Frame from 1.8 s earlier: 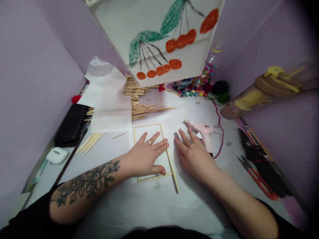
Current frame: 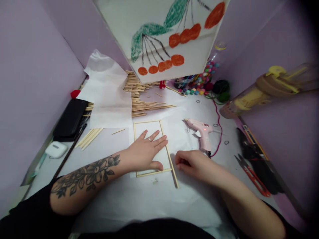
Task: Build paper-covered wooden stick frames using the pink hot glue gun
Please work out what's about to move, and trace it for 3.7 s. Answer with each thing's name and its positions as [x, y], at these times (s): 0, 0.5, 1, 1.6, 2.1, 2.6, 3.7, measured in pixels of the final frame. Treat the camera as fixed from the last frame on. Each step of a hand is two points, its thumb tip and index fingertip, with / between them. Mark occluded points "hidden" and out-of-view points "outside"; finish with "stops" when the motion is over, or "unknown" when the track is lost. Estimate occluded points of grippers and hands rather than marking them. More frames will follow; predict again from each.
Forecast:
right hand: [180, 165]/[178, 168] [177, 174]/[177, 174] [175, 179]/[177, 173] [174, 179]/[177, 173] [174, 178]/[177, 173] [172, 179]/[176, 173] [271, 160]/[266, 161]

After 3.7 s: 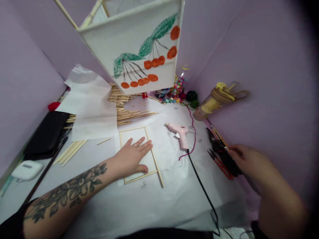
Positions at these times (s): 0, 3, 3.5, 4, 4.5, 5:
long wooden stick: [154, 157] [154, 157] [154, 157] [154, 157] [163, 156] [172, 172]
black pruning shears: [222, 151] hidden hidden [212, 165] [215, 127] [212, 132]
left hand: [147, 170]/[153, 146] [150, 169]/[154, 148] [147, 169]/[153, 139] [147, 155]/[145, 153] [164, 148]/[161, 150] [169, 155]/[167, 156]

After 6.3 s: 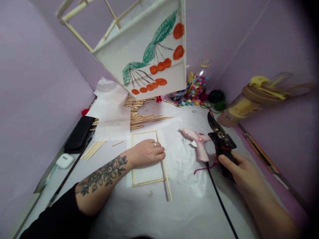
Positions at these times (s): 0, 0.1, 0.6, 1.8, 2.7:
black pruning shears: [223, 143] [222, 145] [219, 144] [217, 145] [215, 145]

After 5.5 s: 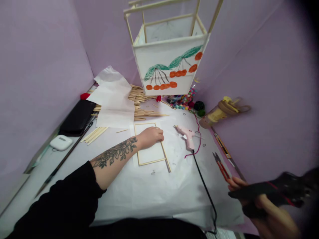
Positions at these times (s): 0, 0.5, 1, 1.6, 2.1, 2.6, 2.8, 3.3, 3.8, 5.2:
long wooden stick: [162, 147] [163, 147] [164, 147] [165, 147] [164, 147] [164, 147] [164, 147] [160, 147] [174, 122] [194, 120]
black pruning shears: [279, 191] [219, 162] [202, 160] [182, 158] [180, 155] [182, 155] [180, 155] [180, 156] [207, 143] hidden
left hand: [162, 140]/[161, 142] [163, 140]/[161, 142] [161, 139]/[161, 142] [160, 139]/[160, 143] [159, 139]/[160, 143] [159, 139]/[160, 143] [159, 139]/[160, 143] [159, 139]/[161, 143] [153, 113]/[155, 113] [169, 132]/[165, 138]
right hand: [256, 189]/[241, 185] [216, 178]/[211, 174] unknown

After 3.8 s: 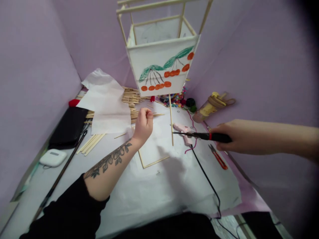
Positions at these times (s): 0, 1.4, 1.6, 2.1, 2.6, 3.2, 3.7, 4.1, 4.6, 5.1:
long wooden stick: [171, 120] [190, 117] [189, 114] [160, 114] [159, 116] [149, 108] [149, 108] [147, 108] [166, 121] [165, 141]
black pruning shears: [205, 136] hidden [186, 146] [168, 135] [168, 135] [205, 137] [216, 145] stops
left hand: [151, 114]/[152, 114] [169, 131]/[166, 137] [168, 127]/[164, 133] [150, 120]/[150, 124] [149, 121]/[148, 123] [144, 117]/[142, 119] [138, 118]/[136, 120] [128, 110]/[130, 104] [138, 113]/[137, 117] [159, 158]/[159, 160]

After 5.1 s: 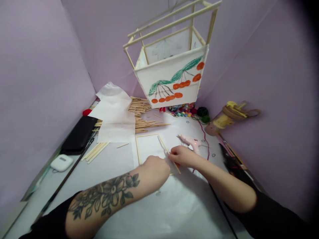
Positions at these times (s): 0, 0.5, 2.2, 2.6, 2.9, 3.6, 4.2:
long wooden stick: [169, 155] [168, 152] [163, 152] [165, 153] stops
left hand: [162, 174]/[161, 176] [165, 175]/[167, 181] unknown
right hand: [170, 158]/[175, 163] [168, 156]/[172, 162] [163, 154]/[167, 157] [180, 153]/[173, 155] [174, 165]/[163, 160] [172, 169]/[163, 161] [172, 170]/[163, 162]

